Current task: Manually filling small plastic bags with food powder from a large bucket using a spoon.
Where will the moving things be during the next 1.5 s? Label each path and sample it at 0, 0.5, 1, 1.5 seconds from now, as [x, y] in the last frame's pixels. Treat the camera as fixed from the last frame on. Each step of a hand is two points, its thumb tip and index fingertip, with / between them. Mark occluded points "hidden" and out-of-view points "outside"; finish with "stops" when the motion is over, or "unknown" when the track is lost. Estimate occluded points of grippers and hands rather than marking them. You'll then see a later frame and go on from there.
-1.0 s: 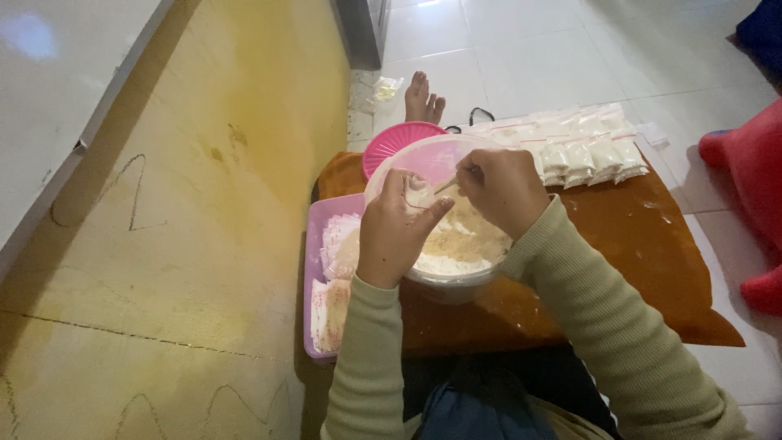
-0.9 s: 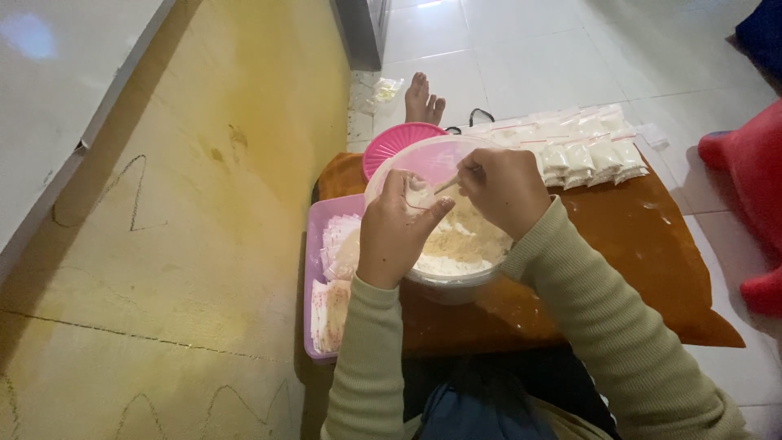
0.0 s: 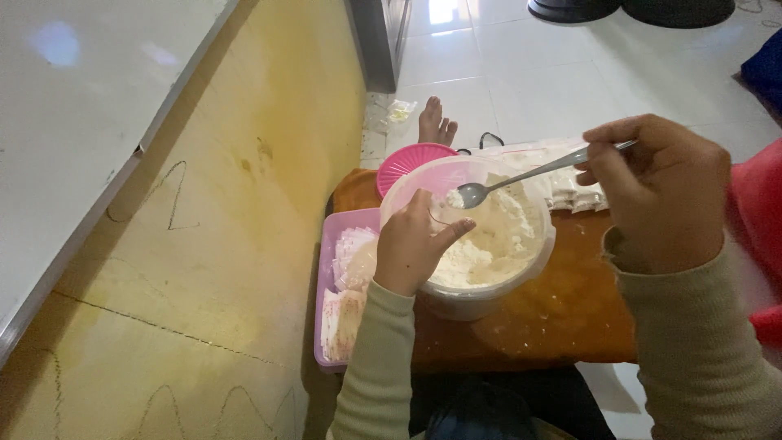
metal spoon: [538, 171] [482, 213] [517, 181] hidden
left hand: [473, 222]/[433, 218] [475, 227]/[435, 215] [467, 214]/[435, 203] [468, 212]/[435, 201]
right hand: [600, 145]/[596, 138] [508, 211]/[515, 218] [552, 208]/[548, 182] [478, 206]/[466, 211]

